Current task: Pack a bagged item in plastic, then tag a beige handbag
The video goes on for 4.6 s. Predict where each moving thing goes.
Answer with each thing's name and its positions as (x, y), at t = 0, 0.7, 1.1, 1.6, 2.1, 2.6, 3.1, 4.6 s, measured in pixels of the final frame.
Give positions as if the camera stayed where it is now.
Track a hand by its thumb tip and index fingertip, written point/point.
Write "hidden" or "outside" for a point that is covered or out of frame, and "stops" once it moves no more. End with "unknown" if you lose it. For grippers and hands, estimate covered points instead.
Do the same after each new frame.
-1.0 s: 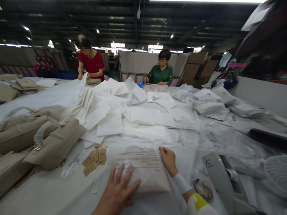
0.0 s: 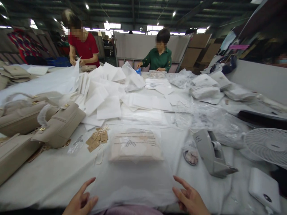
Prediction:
item packed in printed translucent plastic bag: (135, 152) (138, 152) (137, 156) (137, 157) (135, 159) (135, 153) (133, 158) (132, 162)
left hand: (95, 187)/(92, 174) (132, 169)/(141, 160) (132, 171)/(140, 160) (132, 175)/(141, 164) (96, 187)/(110, 177) (100, 181)/(112, 181) (97, 180)/(102, 178) (95, 164)/(96, 169)
right hand: (173, 187)/(171, 178) (177, 202)/(172, 191) (182, 202)/(182, 198) outside/(183, 205) (199, 214)/(200, 201) (166, 183)/(155, 185) (169, 180)/(165, 182) (167, 158)/(165, 161)

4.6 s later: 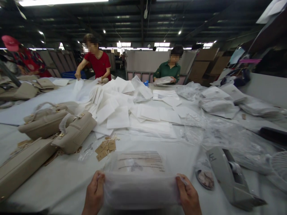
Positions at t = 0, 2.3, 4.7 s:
item packed in printed translucent plastic bag: (140, 176) (143, 169) (146, 176)
left hand: (104, 174)/(104, 180) (134, 189)/(140, 179) (129, 187)/(140, 180)
right hand: (177, 177)/(175, 180) (171, 178)/(170, 186) outside

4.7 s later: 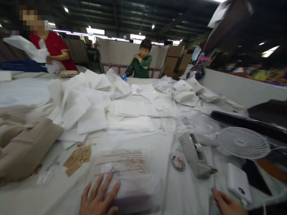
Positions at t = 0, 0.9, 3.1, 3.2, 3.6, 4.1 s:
item packed in printed translucent plastic bag: (123, 179) (118, 183) (121, 179) (118, 178) (103, 189) (109, 184)
left hand: (106, 197)/(117, 185) (116, 204)/(117, 183) (88, 199)/(92, 183) (89, 198)/(90, 181) (88, 201)/(86, 181) (82, 201)/(91, 184)
right hand: (209, 186)/(210, 191) (140, 163)/(142, 157) unknown

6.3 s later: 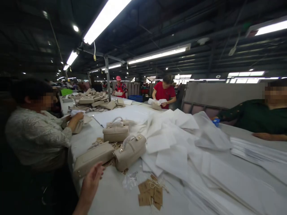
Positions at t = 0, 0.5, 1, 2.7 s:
beige handbag with top handle: (130, 152) (132, 152) outside outside
left hand: (105, 167)/(105, 163) (141, 137)/(139, 139) (192, 197)/(178, 200) outside

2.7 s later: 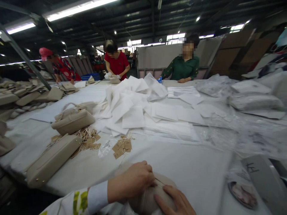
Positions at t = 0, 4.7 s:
beige handbag with top handle: (153, 194) (165, 189)
left hand: (156, 183)/(150, 186) (187, 206)/(184, 180)

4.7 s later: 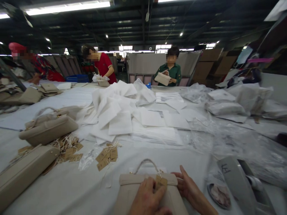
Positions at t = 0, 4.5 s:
beige handbag with top handle: (149, 198) (149, 156)
left hand: (168, 214)/(166, 187) (132, 139)/(126, 136)
right hand: (177, 167)/(168, 170) (170, 140)/(173, 141)

